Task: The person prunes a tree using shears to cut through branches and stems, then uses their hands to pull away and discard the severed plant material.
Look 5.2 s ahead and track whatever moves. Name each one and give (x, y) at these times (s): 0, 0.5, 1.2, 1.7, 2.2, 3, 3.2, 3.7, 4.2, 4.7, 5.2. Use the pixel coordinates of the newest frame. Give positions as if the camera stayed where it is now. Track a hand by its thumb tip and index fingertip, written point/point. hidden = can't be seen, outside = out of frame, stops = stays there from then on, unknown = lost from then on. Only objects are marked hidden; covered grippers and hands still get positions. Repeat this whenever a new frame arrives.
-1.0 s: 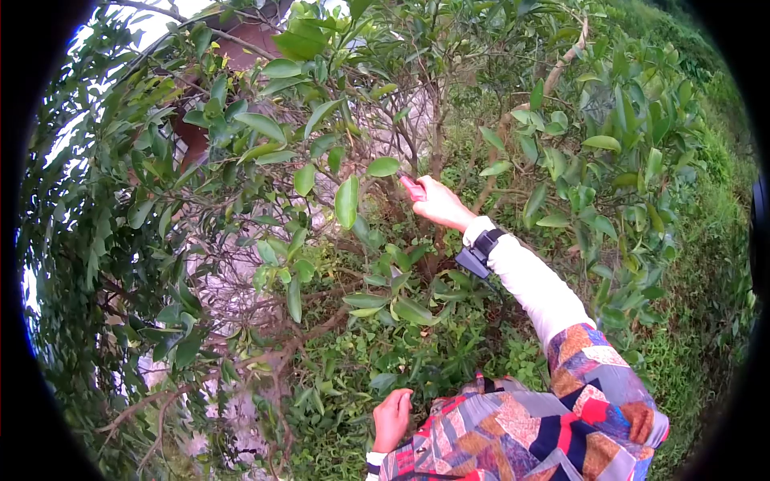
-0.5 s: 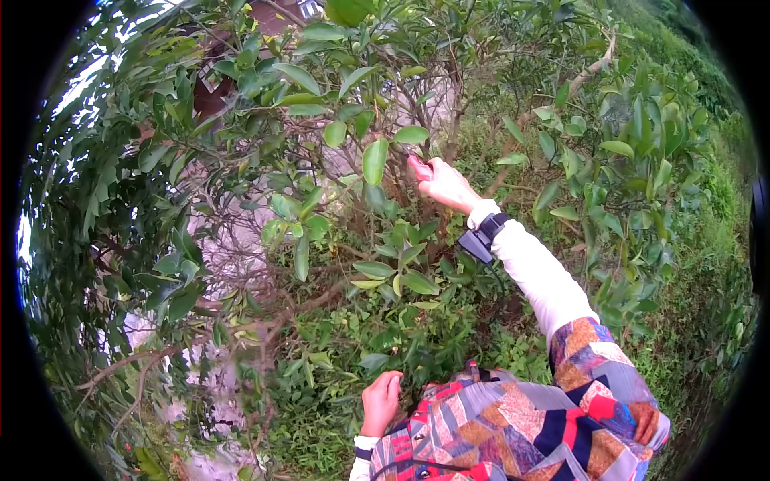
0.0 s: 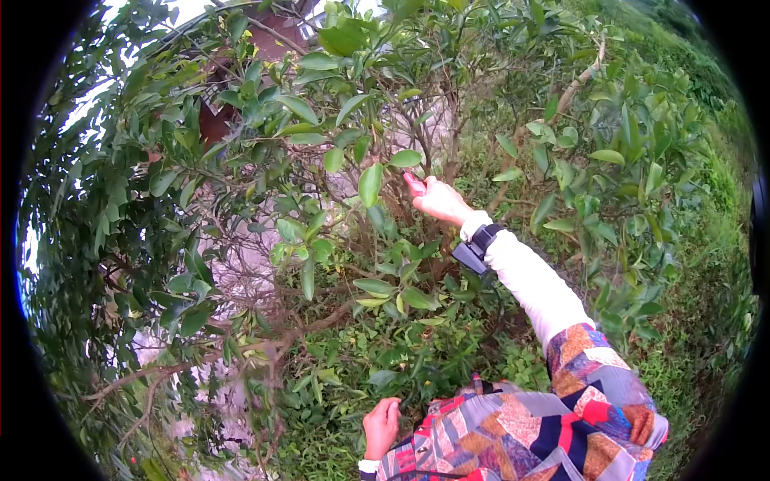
red-handled pruning shears: (414, 184) (413, 179) (421, 185) (406, 181) (417, 182) (406, 143) (400, 146) (415, 157) (428, 188) (409, 195) (408, 195)
right hand: (418, 197)/(430, 186) (411, 191)/(422, 196) (427, 198)/(438, 183) (415, 187)/(428, 177) (414, 185)/(417, 184) (422, 154)/(417, 151) (409, 156)/(408, 154) (419, 172)/(418, 174) (430, 206)/(424, 201) (412, 210)/(419, 193) (408, 208)/(423, 194)

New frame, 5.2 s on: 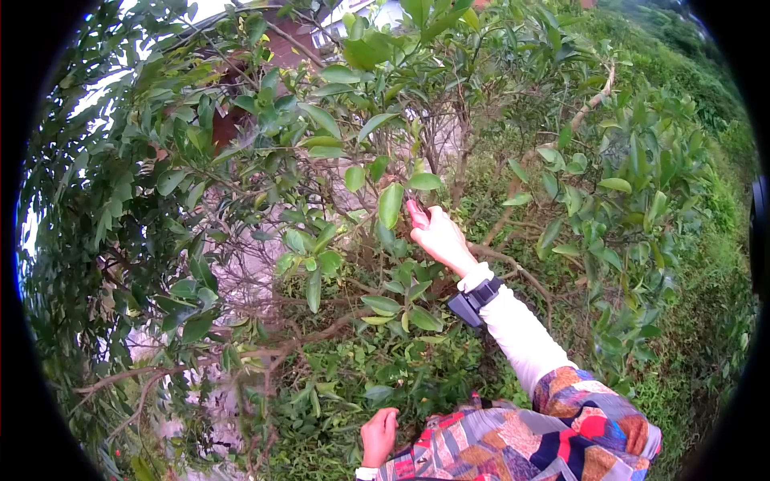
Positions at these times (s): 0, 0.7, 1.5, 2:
red-handled pruning shears: (416, 214) (432, 210) (425, 205) (425, 202)
right hand: (416, 227)/(431, 213) (422, 216)/(417, 221) (431, 216)/(441, 201) (433, 214)/(442, 201)

